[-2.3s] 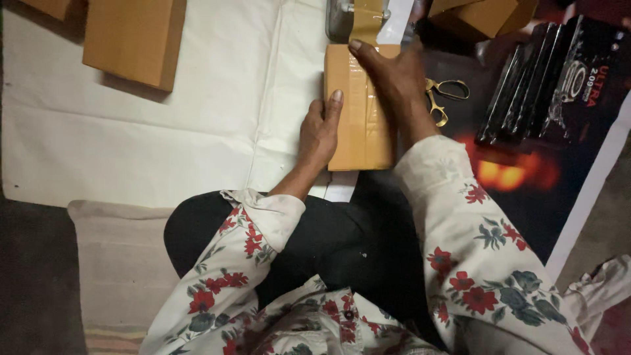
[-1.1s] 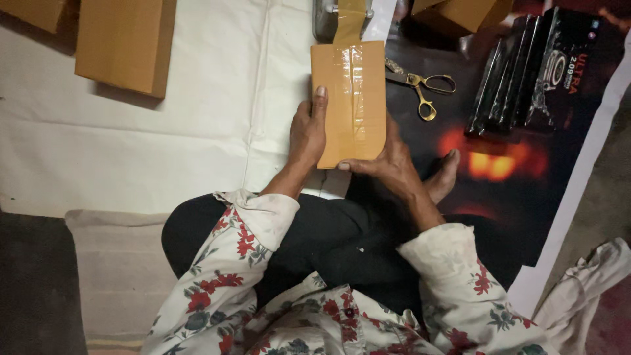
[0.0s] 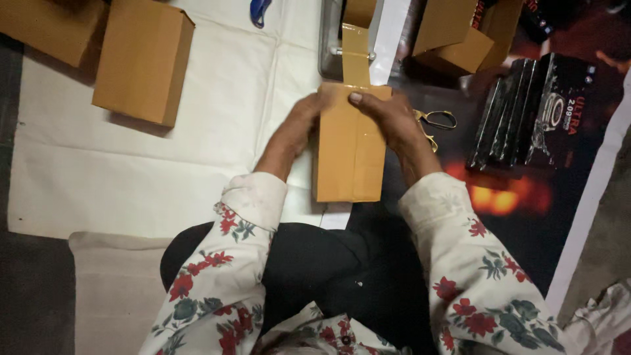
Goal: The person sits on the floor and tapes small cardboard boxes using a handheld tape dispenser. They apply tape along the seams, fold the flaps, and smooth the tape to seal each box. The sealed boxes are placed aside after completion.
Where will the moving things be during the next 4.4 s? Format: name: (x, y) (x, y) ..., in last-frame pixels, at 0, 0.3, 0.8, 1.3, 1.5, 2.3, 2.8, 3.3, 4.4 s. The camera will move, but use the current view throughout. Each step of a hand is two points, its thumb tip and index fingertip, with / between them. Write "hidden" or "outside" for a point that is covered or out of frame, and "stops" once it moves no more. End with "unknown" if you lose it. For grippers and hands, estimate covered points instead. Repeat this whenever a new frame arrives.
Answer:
taped brown cardboard box: (352, 144) (350, 144) (355, 146) (341, 150) (338, 157) (336, 158) (340, 157) (343, 157) (346, 160)
roll of brown packing tape: (359, 10) (360, 5) outside (358, 28) stops
left hand: (327, 89)/(337, 89) (285, 46)/(351, 74) (310, 25)/(346, 49) (350, 144)/(326, 110) (345, 157)/(323, 118) (346, 156)/(322, 121) (349, 155)/(325, 117) (350, 161)/(330, 118) (338, 150)/(342, 115)
right hand: (356, 97)/(353, 95) (354, 95)/(348, 90) (363, 100)/(360, 101) (346, 127)/(368, 102) (341, 140)/(369, 112) (342, 115)/(352, 124) (343, 106)/(354, 117) (346, 101)/(351, 109) (355, 180)/(350, 147)

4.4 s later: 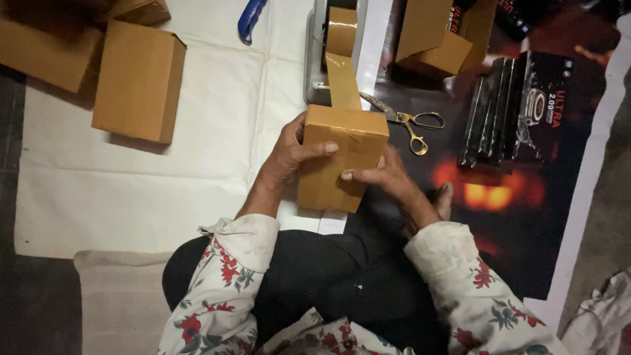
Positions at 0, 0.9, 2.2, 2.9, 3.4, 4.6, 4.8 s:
taped brown cardboard box: (340, 158) (328, 171) (341, 166) (395, 78) (338, 164) (322, 178) (329, 178)
left hand: (331, 147)/(334, 114) (317, 107)/(328, 117) (328, 95)/(346, 98) (281, 78)/(345, 111) (300, 90)/(321, 89) (303, 59)/(342, 93) (313, 59)/(347, 85)
right hand: (350, 177)/(344, 146) (339, 186)/(336, 155) (370, 185)/(350, 162) (409, 126)/(415, 84) (360, 184)/(355, 163) (339, 160)/(330, 142) (345, 161)/(335, 144)

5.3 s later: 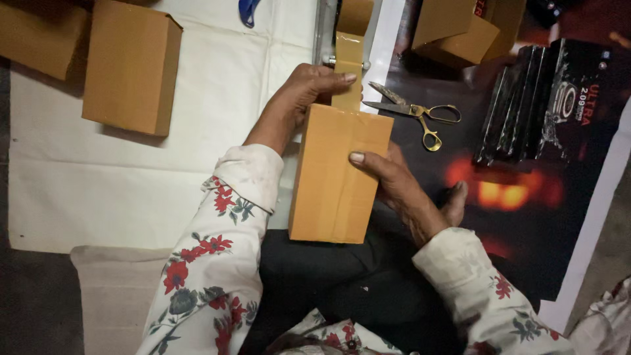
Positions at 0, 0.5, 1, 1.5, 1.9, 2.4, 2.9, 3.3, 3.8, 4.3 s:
taped brown cardboard box: (340, 175) (339, 179) (339, 179) (343, 171) (342, 195) (343, 237) (340, 216) (343, 206) (340, 202) (338, 201)
roll of brown packing tape: (355, 15) (355, 16) (360, 17) (360, 18) (373, 19) hidden hidden hidden hidden hidden
left hand: (350, 82)/(346, 88) (332, 46)/(353, 69) (361, 87)/(354, 95) (356, 82)/(352, 94) (349, 119)/(351, 127) (352, 203)/(348, 203) (353, 226)/(345, 216) (356, 237)/(356, 219) (351, 226)/(317, 170) (349, 209)/(288, 168)
right hand: (358, 158)/(347, 139) (355, 160)/(344, 140) (352, 164)/(344, 148) (355, 160)/(347, 144) (358, 210)/(356, 165) (357, 241)/(356, 221) (377, 225)/(363, 207) (366, 230)/(358, 206) (364, 231)/(362, 201) (362, 228)/(363, 197)

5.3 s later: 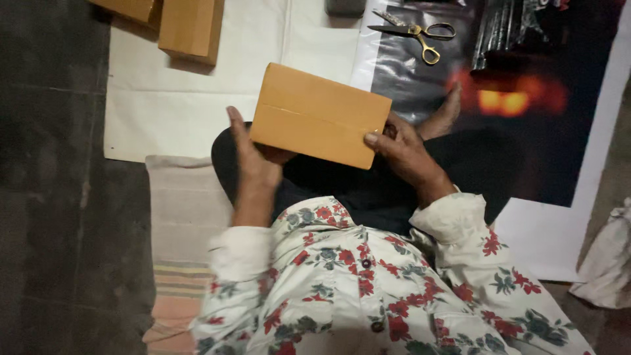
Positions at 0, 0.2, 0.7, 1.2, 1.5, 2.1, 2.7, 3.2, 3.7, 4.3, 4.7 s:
taped brown cardboard box: (320, 115) (328, 125) (335, 121) (339, 129) (337, 133) (346, 127) (345, 132) (350, 113) (298, 96) (228, 58) outside
left hand: (230, 111)/(279, 103) (274, 112)/(291, 109) (289, 115)/(300, 111) (297, 104)/(300, 118) (301, 113)/(298, 123) (296, 113)/(298, 120) (311, 111)/(303, 119) (307, 131)/(306, 121) (311, 127)/(312, 113) (238, 60)/(246, 59) (173, 17)/(209, 31)
right hand: (369, 134)/(359, 113) (392, 111)/(375, 97) (402, 94)/(385, 84) (401, 84)/(396, 88) (377, 87)/(389, 99) (413, 73)/(455, 76) (376, 92)/(383, 97) (391, 67)/(419, 81) (368, 56)/(372, 74) (358, 139)/(368, 131) (353, 146)/(364, 139)

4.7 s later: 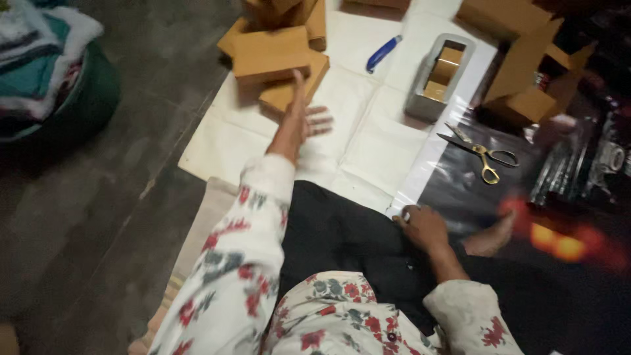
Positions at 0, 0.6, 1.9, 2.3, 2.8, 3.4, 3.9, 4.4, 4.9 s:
taped brown cardboard box: (272, 55) (266, 34) stops
brown cardboard box with loose flaps: (377, 5) (377, 5) (377, 5) (377, 5) (377, 5) (377, 5) (368, 27) (362, 44) (357, 56)
left hand: (297, 78)/(310, 97) (376, 182)/(366, 172) (383, 179)/(371, 173) (381, 178)/(367, 172) (380, 177)/(367, 171) (380, 91)/(372, 86) (376, 21)/(371, 9) unknown
right hand: (392, 216)/(402, 215) (388, 210)/(403, 207) (392, 203)/(406, 197) (390, 202)/(406, 195) (390, 199)/(405, 195) (385, 190)/(394, 178) (385, 178)/(383, 155) (395, 113)/(397, 96) (393, 113)/(397, 104)

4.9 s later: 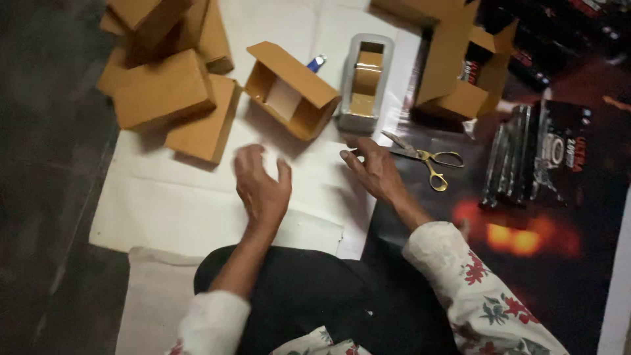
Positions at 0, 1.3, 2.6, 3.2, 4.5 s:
brown cardboard box with loose flaps: (291, 92) (373, 194) (352, 221) (358, 220) (359, 225)
roll of brown packing tape: (368, 70) (368, 70) (368, 70) (368, 70) (373, 100)
left hand: (290, 162)/(273, 146) (358, 177)/(351, 168) (360, 199)/(349, 189) (370, 200)/(352, 168) (369, 202)/(357, 187)
right hand: (345, 153)/(349, 140) (388, 193)/(383, 180) (398, 161)/(403, 159) (373, 137)/(380, 141) (380, 180)/(385, 185)

